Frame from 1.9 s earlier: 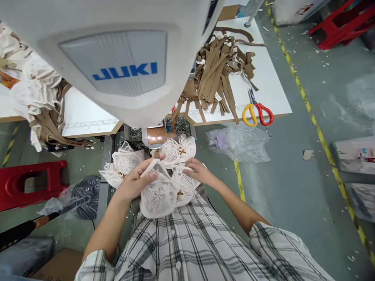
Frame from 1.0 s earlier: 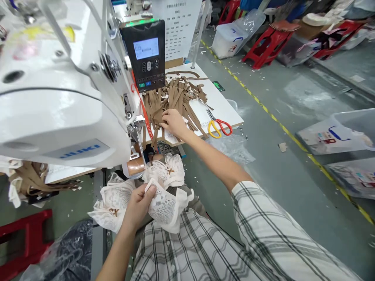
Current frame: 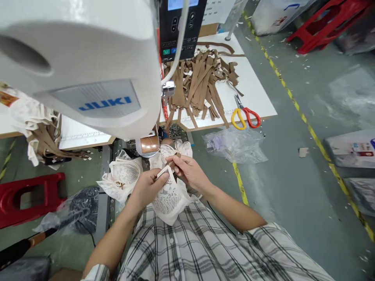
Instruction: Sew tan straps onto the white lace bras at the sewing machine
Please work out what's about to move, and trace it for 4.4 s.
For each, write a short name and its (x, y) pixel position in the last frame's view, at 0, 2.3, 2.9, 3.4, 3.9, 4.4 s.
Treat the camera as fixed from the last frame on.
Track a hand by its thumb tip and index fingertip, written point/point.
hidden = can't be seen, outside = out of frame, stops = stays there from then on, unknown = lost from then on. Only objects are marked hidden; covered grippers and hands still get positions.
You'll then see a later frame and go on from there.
white lace bra: (169, 197) (153, 168) (153, 168) (156, 166) (156, 166) (154, 162)
left hand: (168, 174)/(163, 185) (143, 149)/(149, 144) (143, 148)/(150, 145) (145, 150)/(149, 144) (142, 152)/(147, 145) (137, 152)/(143, 147)

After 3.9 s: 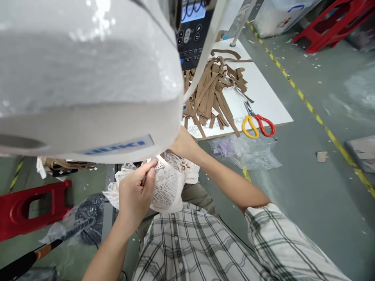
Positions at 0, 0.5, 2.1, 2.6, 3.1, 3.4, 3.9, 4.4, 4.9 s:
white lace bra: (166, 186) (164, 181) (170, 175) (172, 173) (174, 172) (168, 172) (167, 174) (167, 175) (178, 182)
left hand: (150, 170)/(155, 162) (146, 170)/(151, 164) (167, 175)/(161, 158) (168, 173)/(162, 156) (169, 174)/(163, 156) (157, 173)/(146, 158) (155, 168)/(146, 159) (151, 169)/(141, 161) (155, 178)/(149, 172)

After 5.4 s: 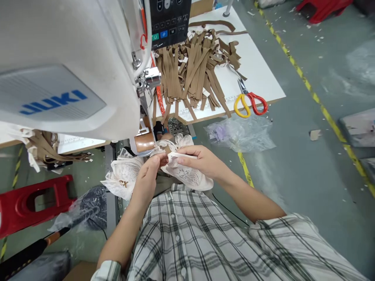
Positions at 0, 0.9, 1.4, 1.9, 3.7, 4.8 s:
white lace bra: (186, 172) (189, 171) (181, 167) (192, 187) (183, 150) (183, 150)
white lace bra: (122, 176) (122, 176) (122, 176) (122, 176) (169, 202) (169, 185)
tan strap: (163, 161) (159, 172) (153, 169) (181, 150) hidden hidden
left hand: (157, 155)/(169, 155) (154, 184)/(156, 203) (146, 177)/(154, 192) (172, 179)/(172, 168) (148, 174)/(147, 172) (161, 165)/(158, 155)
right hand: (176, 160)/(171, 160) (190, 159)/(194, 168) (180, 169)/(179, 170) (212, 172)/(199, 148) (160, 213)/(172, 200) (185, 67)/(188, 74)

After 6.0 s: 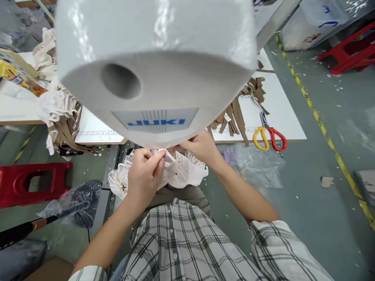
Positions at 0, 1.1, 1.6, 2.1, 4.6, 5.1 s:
white lace bra: (179, 169) (166, 176) (167, 175) (171, 174) (170, 169) (174, 168)

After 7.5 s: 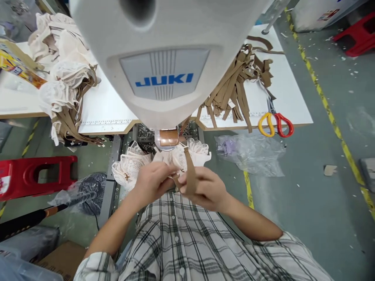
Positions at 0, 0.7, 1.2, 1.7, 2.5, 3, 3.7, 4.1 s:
white lace bra: (176, 170) (187, 194) (185, 179) (199, 184) (184, 185) (178, 195) (183, 187) (185, 172)
tan strap: (190, 172) (175, 155) (160, 157) hidden hidden hidden hidden hidden
tan strap: hidden hidden hidden hidden (224, 98) (187, 152) (185, 150) (185, 143)
left hand: (172, 174)/(175, 171) (162, 188)/(167, 201) (156, 154)/(154, 154) (197, 162)/(192, 168) (180, 161)/(174, 172) (179, 166)/(177, 178) (179, 163)/(172, 175) (176, 166)/(178, 156)

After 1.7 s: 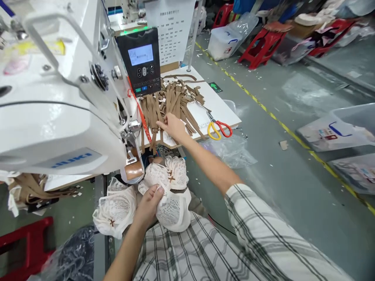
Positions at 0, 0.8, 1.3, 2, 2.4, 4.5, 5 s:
white lace bra: (172, 209) (156, 216) (149, 231) (152, 220) (149, 205) (140, 194) (141, 192)
tan strap: hidden (170, 129) (150, 184) (147, 182) (144, 177) hidden hidden
left hand: (163, 189)/(164, 195) (147, 193)/(146, 205) (145, 199)/(148, 211) (146, 197)/(144, 210) (143, 200)/(143, 190) (129, 178)/(134, 172) (126, 181)/(132, 175)
right hand: (160, 125)/(165, 124) (168, 120)/(168, 123) (151, 190)/(150, 188) (144, 197)/(142, 199) (142, 176)/(141, 180) unknown

